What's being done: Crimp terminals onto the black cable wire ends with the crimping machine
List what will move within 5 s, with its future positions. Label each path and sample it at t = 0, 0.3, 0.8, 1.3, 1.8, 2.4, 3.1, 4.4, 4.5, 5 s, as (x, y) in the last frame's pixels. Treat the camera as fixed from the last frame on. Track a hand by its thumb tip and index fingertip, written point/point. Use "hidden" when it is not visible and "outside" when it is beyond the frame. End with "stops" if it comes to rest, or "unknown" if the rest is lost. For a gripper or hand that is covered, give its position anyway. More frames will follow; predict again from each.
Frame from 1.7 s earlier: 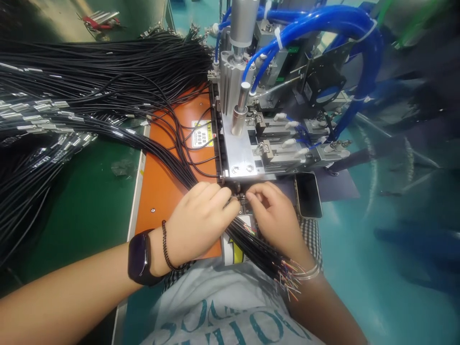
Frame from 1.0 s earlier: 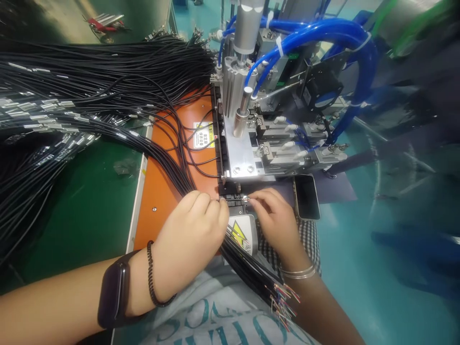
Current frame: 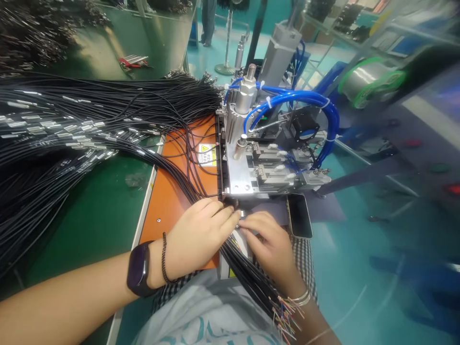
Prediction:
left hand: (227, 229)/(239, 214) (229, 226)/(234, 221) (227, 225)/(233, 219) (227, 220)/(228, 221) (225, 219)/(225, 224) (227, 221)/(237, 217) (231, 222)/(242, 215) (217, 227)/(222, 228) (215, 233)/(221, 228) (215, 228)/(223, 220)
right hand: (244, 229)/(238, 226) (244, 225)/(245, 225) (250, 220)/(249, 218) (251, 226)/(246, 222) (245, 225)/(239, 228) (247, 217)/(245, 225) (248, 214)/(248, 220) (246, 210)/(247, 214) (249, 210)/(249, 213) (236, 243)/(222, 241)

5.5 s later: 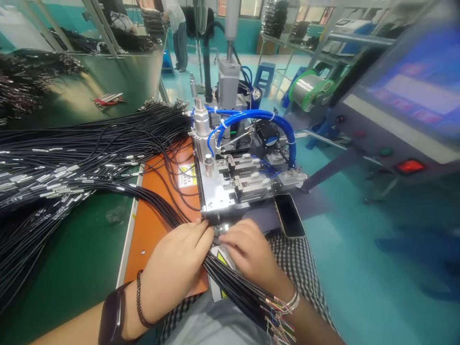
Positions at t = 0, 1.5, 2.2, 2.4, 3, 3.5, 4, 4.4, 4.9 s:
left hand: (198, 246)/(214, 232) (211, 238)/(209, 244) (204, 245)/(216, 240) (206, 243)/(221, 230) (210, 240)/(225, 228) (209, 240)/(226, 228) (206, 251)/(229, 228) (211, 241)/(219, 237) (200, 256)/(210, 244)
right hand: (225, 244)/(218, 243) (235, 231)/(231, 229) (226, 233)/(221, 234) (229, 232)/(230, 238) (234, 228)/(234, 233) (235, 224)/(231, 223) (231, 224)/(230, 226) (233, 224)/(230, 224) (236, 227)/(235, 221)

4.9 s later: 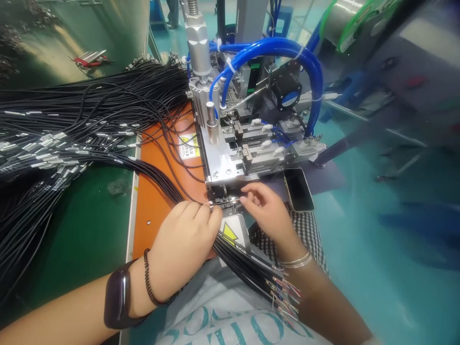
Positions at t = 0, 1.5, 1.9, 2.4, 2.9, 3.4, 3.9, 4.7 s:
bundle of black cables: (174, 194) (164, 179) (167, 184) (167, 185) (168, 184) (172, 187) (172, 186) (175, 191)
left hand: (205, 226)/(215, 216) (220, 213)/(217, 206) (219, 212)/(212, 216) (218, 212)/(211, 218) (219, 211)/(210, 220) (210, 217)/(228, 198) (209, 212)/(231, 201) (212, 220)/(236, 199)
right hand: (242, 199)/(241, 194) (230, 211)/(230, 212) (237, 203)/(237, 194) (235, 204)/(233, 201) (238, 201)/(234, 204) (235, 200)/(234, 204) (239, 200)/(238, 204) (238, 197)/(237, 201)

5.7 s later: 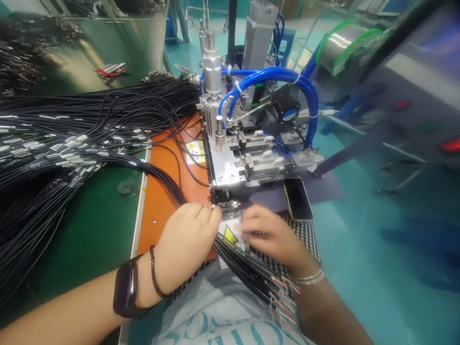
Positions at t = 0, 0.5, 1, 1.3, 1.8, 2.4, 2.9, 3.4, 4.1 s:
bundle of black cables: (177, 194) (176, 186) (177, 183) (175, 180) (177, 189) (178, 188) (178, 188) (180, 189) (182, 190)
left hand: (206, 225)/(215, 217) (208, 215)/(219, 208) (216, 213)/(209, 217) (219, 212)/(209, 215) (214, 218)/(222, 213) (216, 212)/(214, 217) (213, 212)/(213, 219) (215, 215)/(228, 204) (216, 215)/(232, 207)
right hand: (243, 233)/(234, 228) (240, 235)/(232, 229) (234, 214)/(236, 208) (244, 212)/(244, 210) (234, 214)/(234, 212) (232, 216)/(228, 217) (233, 215)/(228, 216) (237, 205)/(235, 209) (243, 205)/(241, 202)

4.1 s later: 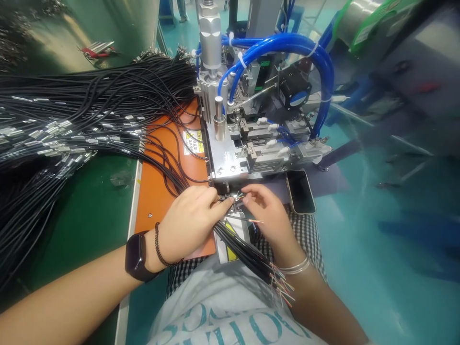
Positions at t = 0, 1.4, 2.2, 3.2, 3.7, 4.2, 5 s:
right hand: (244, 198)/(242, 195) (252, 205)/(244, 204) (242, 193)/(238, 194) (241, 198)/(239, 197) (241, 193)/(240, 198) stops

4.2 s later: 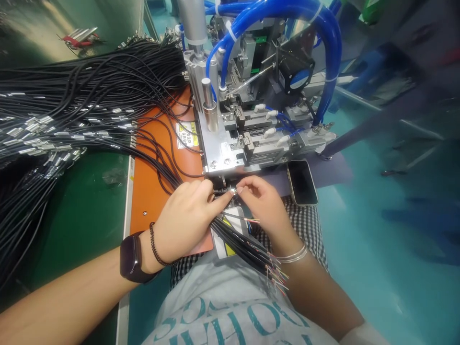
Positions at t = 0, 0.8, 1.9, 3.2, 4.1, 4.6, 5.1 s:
bundle of black cables: (172, 178) (174, 179) (169, 179) (165, 189) (161, 174) stops
left hand: (212, 204)/(233, 192) (212, 203)/(232, 192) (212, 204)/(226, 195) (205, 213)/(208, 216) (206, 206)/(206, 209) (216, 202)/(216, 203) (213, 201)/(212, 203)
right hand: (240, 189)/(238, 190) (240, 187)/(239, 191) (237, 188)/(232, 188) (239, 194)/(237, 194) (236, 219)/(225, 220) (239, 199)/(233, 191) (232, 199)/(228, 196)

